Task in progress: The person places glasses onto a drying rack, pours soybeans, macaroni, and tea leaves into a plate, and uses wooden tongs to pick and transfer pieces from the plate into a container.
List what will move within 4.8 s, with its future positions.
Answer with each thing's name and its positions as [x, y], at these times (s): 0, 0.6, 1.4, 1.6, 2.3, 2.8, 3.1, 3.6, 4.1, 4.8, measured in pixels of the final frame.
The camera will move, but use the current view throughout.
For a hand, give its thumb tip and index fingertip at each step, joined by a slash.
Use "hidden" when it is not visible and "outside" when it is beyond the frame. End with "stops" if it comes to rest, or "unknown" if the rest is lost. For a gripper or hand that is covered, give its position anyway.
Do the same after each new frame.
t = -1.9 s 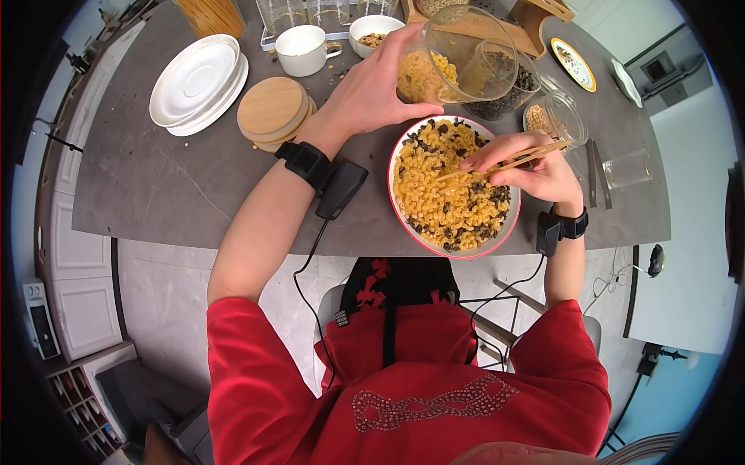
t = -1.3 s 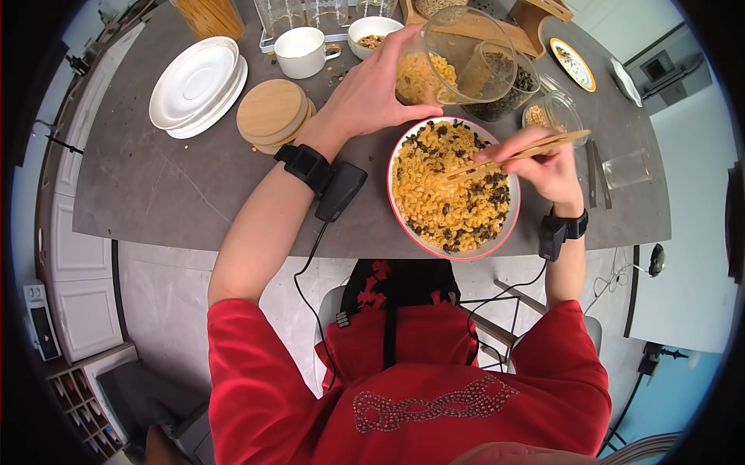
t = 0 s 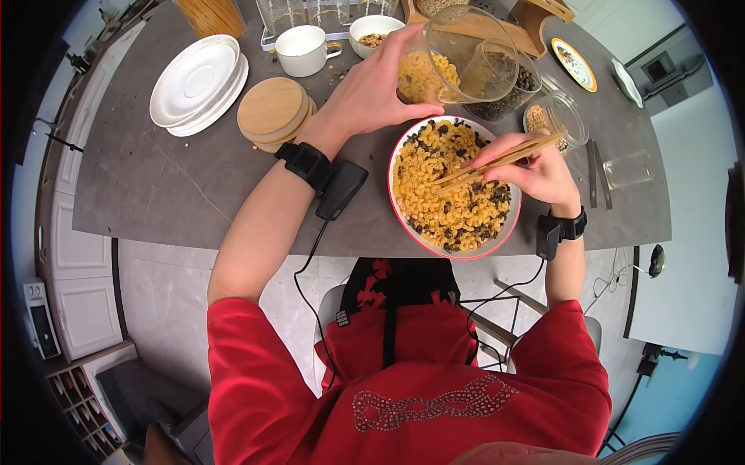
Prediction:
wooden tongs: [498, 162] [546, 140] [531, 150] [554, 106] [507, 166] [512, 164] [499, 173] [490, 167] [542, 139] [499, 163]
right hand: [484, 180]/[476, 165] [553, 147]/[543, 123] [529, 160]/[523, 144] [564, 134]/[563, 108] [498, 175]/[492, 166] [499, 182]/[492, 167] [489, 192]/[477, 175] [477, 185]/[464, 165] [545, 153]/[540, 122] [489, 179]/[482, 159]

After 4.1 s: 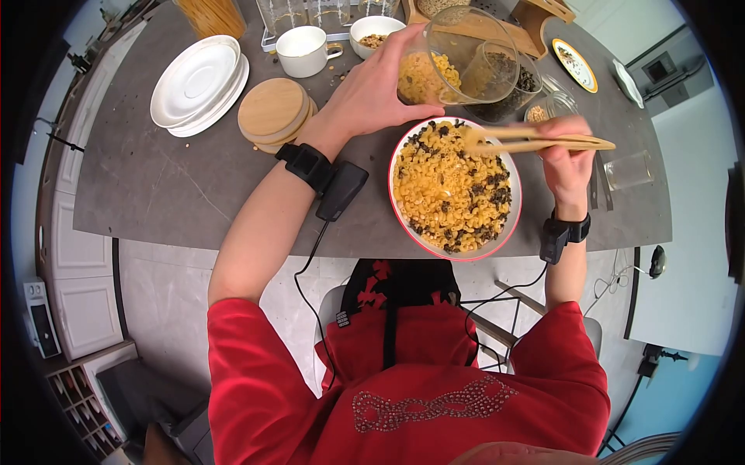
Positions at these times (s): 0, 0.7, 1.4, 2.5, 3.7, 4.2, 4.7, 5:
wooden tongs: [542, 141] [500, 165] [486, 158] [491, 176] [556, 100] [492, 169] [482, 169] [534, 140]
right hand: [545, 154]/[541, 124] [489, 180]/[482, 161] [474, 173]/[464, 157] [479, 197]/[475, 177] [558, 117]/[557, 98] [486, 187]/[481, 169] [472, 186]/[464, 168] [533, 150]/[532, 125]

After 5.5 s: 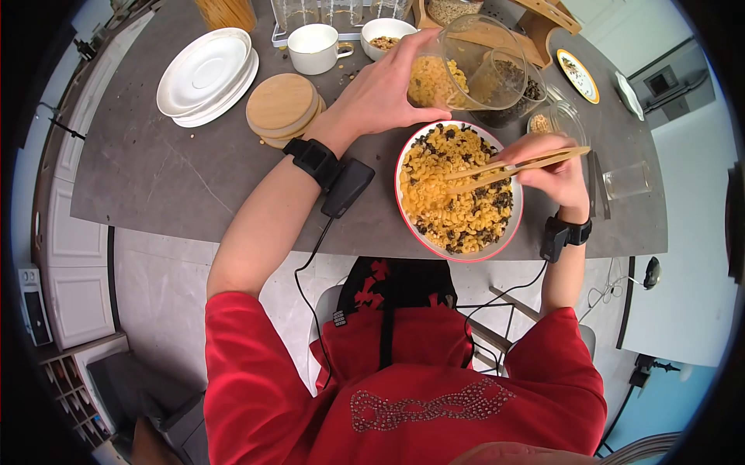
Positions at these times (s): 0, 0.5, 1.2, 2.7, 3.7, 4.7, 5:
wooden tongs: [517, 167] [490, 173] [548, 106] [561, 104] [494, 162] [493, 168] [499, 163]
right hand: [523, 172]/[518, 152] [479, 188]/[469, 170] [553, 131]/[556, 111] [566, 121]/[564, 98] [485, 174]/[481, 159] [478, 180]/[475, 164] [488, 171]/[487, 155]

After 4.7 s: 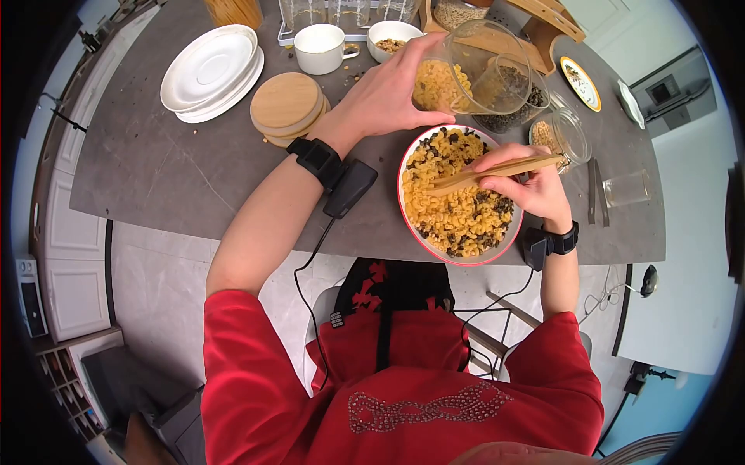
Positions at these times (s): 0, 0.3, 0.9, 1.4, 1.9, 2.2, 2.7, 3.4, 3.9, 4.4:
wooden tongs: [496, 173] [502, 168] [555, 135] [522, 146] [508, 169] [493, 173] [509, 166] [520, 178] [493, 177] [559, 128]
right hand: [480, 185]/[478, 169] [491, 176]/[490, 160] [570, 149]/[568, 127] [520, 146]/[509, 132] [494, 172]/[486, 158] [479, 184]/[471, 170] [490, 174]/[484, 165] [515, 187]/[503, 169] [477, 193]/[467, 177] [565, 142]/[553, 127]

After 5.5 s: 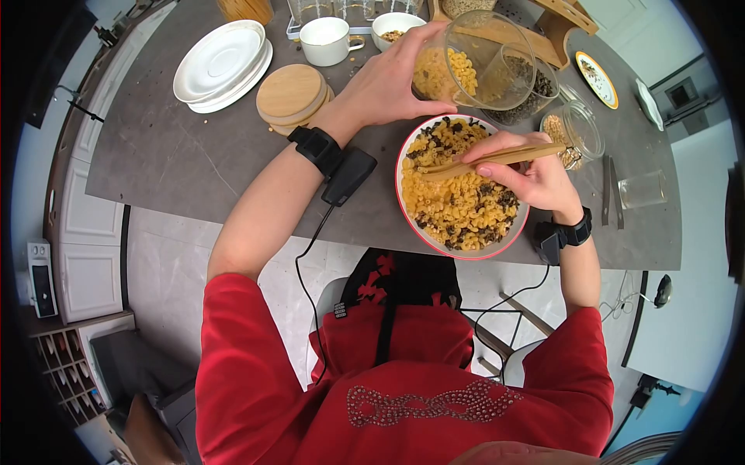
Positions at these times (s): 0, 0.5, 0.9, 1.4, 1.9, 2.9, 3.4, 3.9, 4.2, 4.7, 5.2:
wooden tongs: [494, 160] [559, 107] [501, 171] [499, 161] [552, 117] [517, 149] [535, 154] [525, 146] [525, 139] [529, 137] [580, 150]
right hand: [481, 171]/[470, 159] [579, 122]/[561, 98] [488, 185]/[478, 170] [488, 172]/[479, 161] [574, 130]/[568, 96] [500, 146]/[507, 133] [520, 139]/[524, 139] [494, 140]/[501, 138] [479, 148]/[487, 127] [488, 148]/[492, 129] [541, 134]/[567, 120]

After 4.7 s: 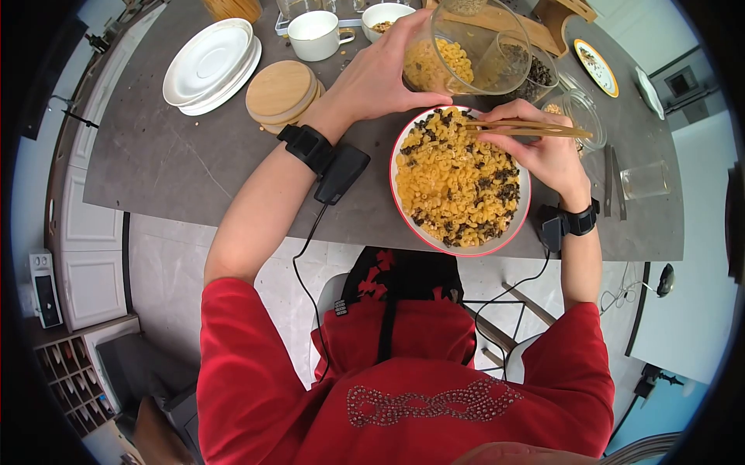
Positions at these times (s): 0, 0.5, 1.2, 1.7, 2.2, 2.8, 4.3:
wooden tongs: [529, 128] [583, 142] [534, 140] [548, 137] [576, 139] [527, 127] [524, 140]
right hand: [486, 140]/[490, 120] [541, 126]/[568, 111] [489, 142]/[490, 125] [497, 147]/[494, 128] [529, 135]/[539, 106] [482, 139]/[480, 123] [479, 143]/[476, 127]

